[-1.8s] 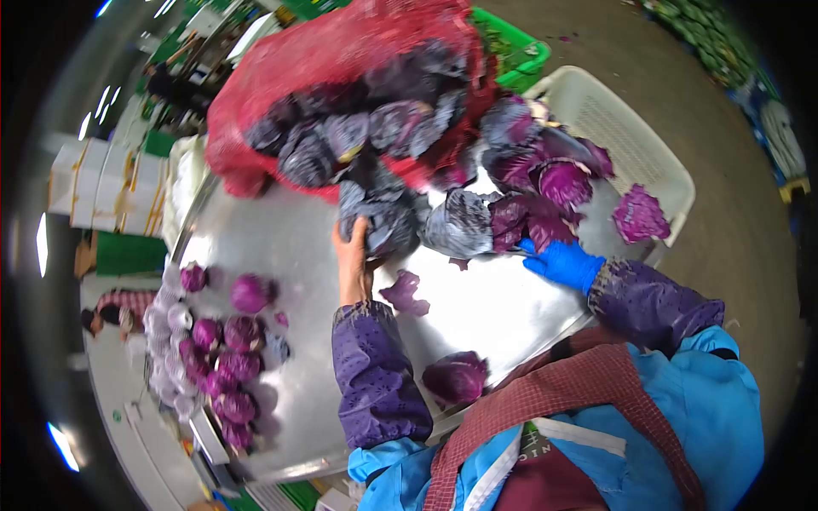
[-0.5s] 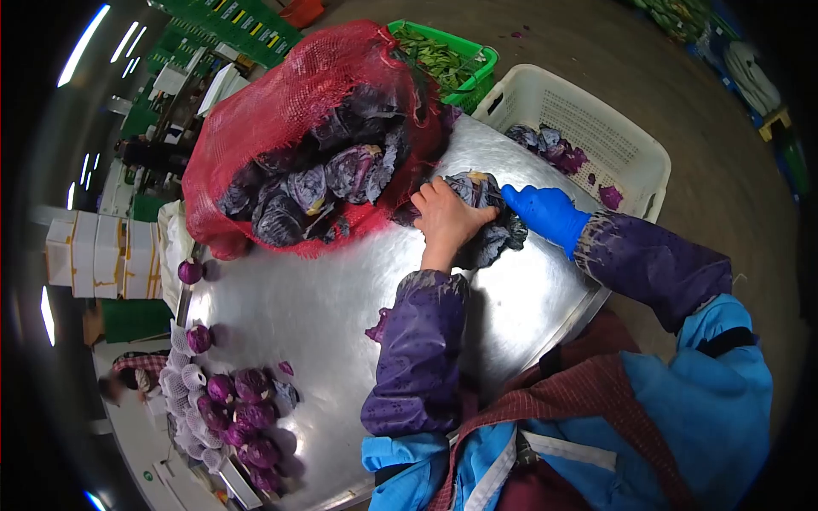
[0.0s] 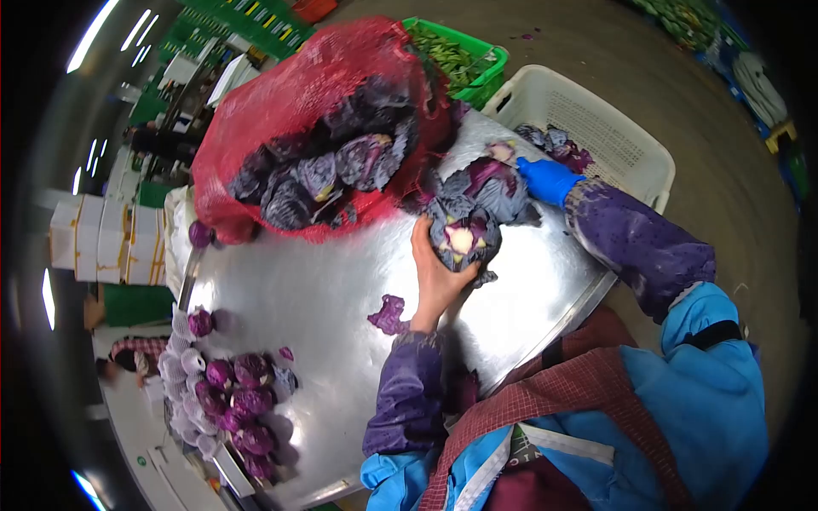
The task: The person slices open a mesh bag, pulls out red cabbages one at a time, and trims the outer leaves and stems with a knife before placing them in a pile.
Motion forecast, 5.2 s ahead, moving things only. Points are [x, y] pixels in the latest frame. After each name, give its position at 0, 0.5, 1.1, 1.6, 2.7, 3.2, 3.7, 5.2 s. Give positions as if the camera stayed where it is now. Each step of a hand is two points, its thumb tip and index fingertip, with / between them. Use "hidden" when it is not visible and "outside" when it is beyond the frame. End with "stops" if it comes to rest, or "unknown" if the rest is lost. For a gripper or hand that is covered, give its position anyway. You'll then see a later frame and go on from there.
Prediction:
curved knife: hidden hidden [450, 222] [459, 184] [455, 217] [439, 253] [422, 211] [457, 226]
red cabbage: [463, 235] [450, 260] [459, 246] [464, 247] [461, 254] [456, 264] [463, 252] [469, 264]
gray-blue cabbage leaf: hidden [398, 299] [376, 320] stops
left hand: [475, 261]/[428, 217] [396, 296]/[368, 266] [483, 256]/[426, 235] [482, 267]/[437, 227] [482, 264]/[425, 239] [465, 284]/[419, 248] [480, 267]/[429, 236] [493, 276]/[440, 253]
right hand: [521, 176]/[513, 156] [464, 245]/[442, 232] [492, 246]/[466, 226] [471, 210]/[469, 195] [469, 224]/[453, 214] [480, 258]/[443, 247] [452, 224]/[438, 212] [480, 254]/[479, 237]

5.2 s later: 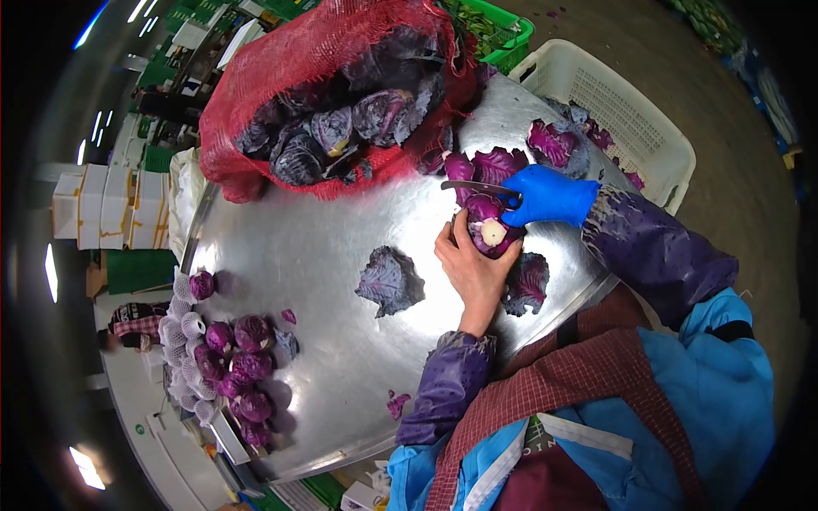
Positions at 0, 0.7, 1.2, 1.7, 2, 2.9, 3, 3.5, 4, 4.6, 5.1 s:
curved knife: [481, 187] [494, 187] [494, 195] [464, 203] [484, 175] [465, 261] [466, 256] [468, 237] [469, 218] [460, 225] [459, 207]
red cabbage: [492, 227] [485, 231] [478, 227] [455, 261] [441, 274] [457, 276] [452, 279] [445, 282] [463, 271] [471, 250] [482, 248]
left hand: [516, 242]/[462, 213] [504, 250]/[449, 219] [496, 246]/[443, 215] [465, 289]/[415, 247] [454, 289]/[410, 253] [463, 277]/[426, 266] [446, 278]/[420, 272] [406, 290]/[437, 268] [464, 287]/[427, 258] [493, 260]/[439, 236] [505, 256]/[449, 232]
right hand: [504, 217]/[503, 200] [512, 230]/[518, 219] [511, 204]/[508, 191] [477, 242]/[479, 225] [497, 215]/[488, 185] [484, 266]/[488, 252] [497, 217]/[503, 216] [494, 216]/[498, 212] [477, 242]/[485, 254] [512, 248]/[479, 224] [493, 222]/[472, 205]

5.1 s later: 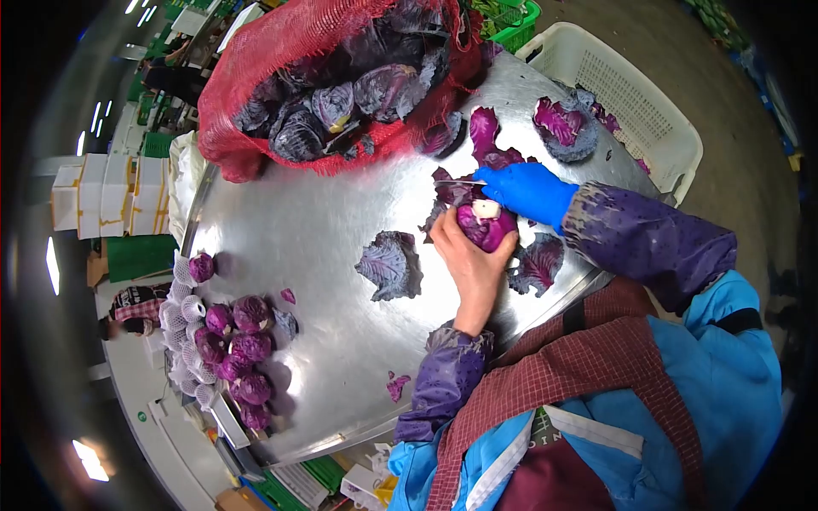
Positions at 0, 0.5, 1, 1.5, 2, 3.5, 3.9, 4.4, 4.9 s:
curved knife: [463, 181] [467, 203] [453, 234] [468, 212] [468, 165] [520, 133] [477, 232] [420, 145] [371, 80]
red cabbage: [486, 224] [466, 249] [477, 239] [489, 237] [489, 240] [473, 231] [360, 251] [200, 243] [200, 243]
bunch of purple cabbage leaves: [492, 160] [492, 160] [492, 160] [492, 160] [492, 160] [492, 160] [492, 160] [548, 117] [549, 105]
left hand: [509, 232]/[452, 207] [483, 255]/[429, 239] [507, 243]/[442, 222] [515, 252]/[461, 213] [504, 268]/[454, 223] [408, 245]/[457, 199] [321, 272]/[350, 243] [365, 114]/[354, 115] [399, 95]/[345, 94]
right hand: [497, 198]/[476, 181] [491, 214]/[488, 204] [500, 243]/[467, 225] [496, 235]/[471, 215] [498, 186]/[502, 181] [515, 213]/[498, 176] [480, 267]/[469, 252] [555, 110]/[554, 99] [392, 95]/[388, 68]

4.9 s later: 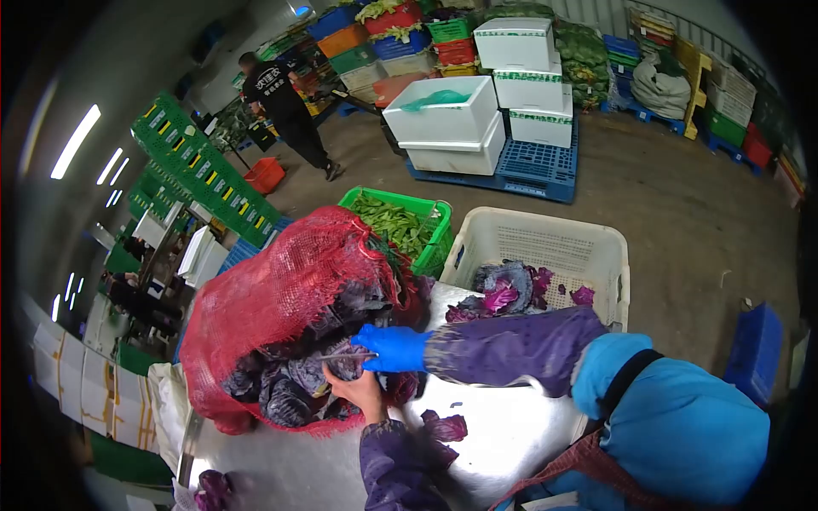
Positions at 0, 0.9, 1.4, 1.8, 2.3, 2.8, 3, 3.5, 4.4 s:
curved knife: [343, 355] [456, 394] [449, 379] [448, 386] [447, 395] [446, 405] [440, 392] [452, 392] [433, 454]
red cabbage: [348, 363] [439, 424] [437, 403] [441, 421] [437, 428] [441, 426] [440, 425] [441, 439] [459, 439]
bunch of purple cabbage leaves: [496, 296] [496, 296] [496, 296] [490, 308] [514, 299] stops
cut cabbage stem piece: hidden hidden hidden [468, 357] [496, 330] stops
left hand: [368, 358]/[322, 364] [446, 431]/[401, 430] [434, 394]/[399, 409] [442, 427]/[404, 422] [461, 440]/[403, 428] [470, 427]/[413, 429] [465, 425]/[417, 429] [460, 448]/[409, 449] [482, 448]/[417, 444]
right hand: [364, 366]/[353, 339] [484, 412]/[468, 398] [475, 388]/[457, 377] [485, 363]/[480, 357] [477, 409]/[458, 402] [465, 416]/[450, 404] [460, 407]/[446, 394] [455, 411]/[464, 412] [465, 446]/[438, 445]

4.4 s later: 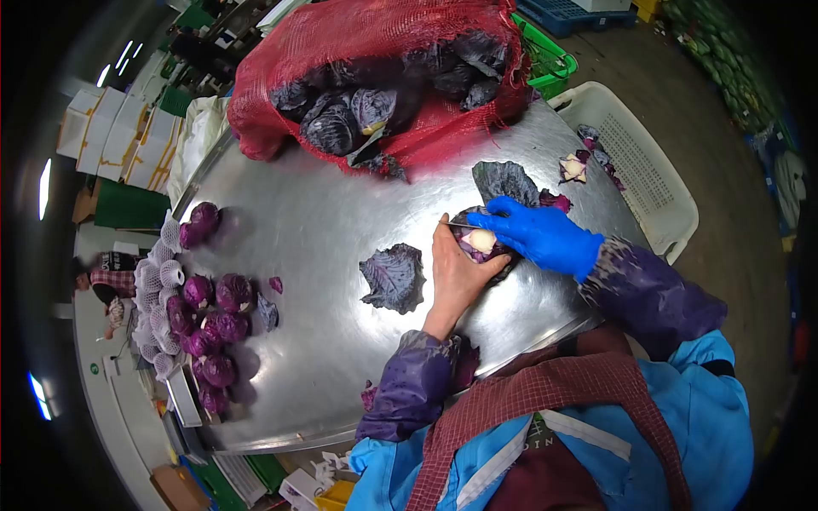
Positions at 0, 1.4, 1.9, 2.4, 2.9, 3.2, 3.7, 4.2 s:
curved knife: [463, 225] [525, 187] [492, 197] [453, 210] [448, 213] [449, 218] [450, 205] [466, 182]
left hand: [503, 258]/[445, 215] [483, 274]/[444, 221] [493, 270]/[451, 225] [499, 247]/[452, 213] [498, 239]/[449, 212] [496, 242]/[445, 221] [494, 234]/[446, 210] [509, 275]/[474, 228]
right hand: [499, 236]/[473, 219] [525, 206]/[521, 195] [545, 227]/[532, 194] [498, 218]/[468, 204] [486, 213]/[462, 204] [487, 214]/[458, 212] [488, 206]/[459, 197] [487, 206]/[476, 185]

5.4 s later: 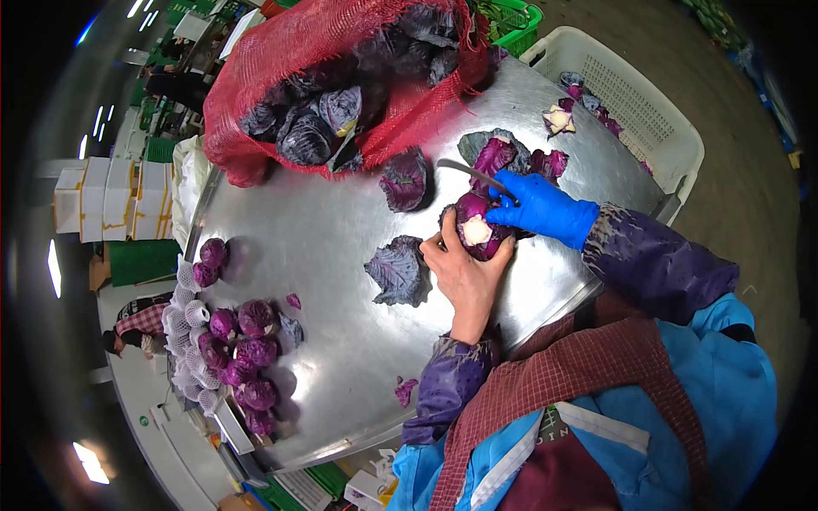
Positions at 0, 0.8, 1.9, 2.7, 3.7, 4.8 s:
curved knife: [478, 175] [470, 192] [504, 204] [475, 241] [524, 236] [521, 174]
red cabbage: [479, 226] [469, 254] [490, 248] [490, 271] [503, 259] [510, 258]
left hand: [506, 243]/[448, 213] [486, 282]/[439, 232] [517, 259]/[461, 220] [471, 261]/[455, 255] [522, 263]/[467, 251] [520, 275]/[472, 246]
right hand: [489, 217]/[493, 193] [471, 222]/[467, 214] [513, 237]/[516, 223] [505, 283]/[504, 235] [541, 247]/[540, 229] [545, 208]/[547, 203]

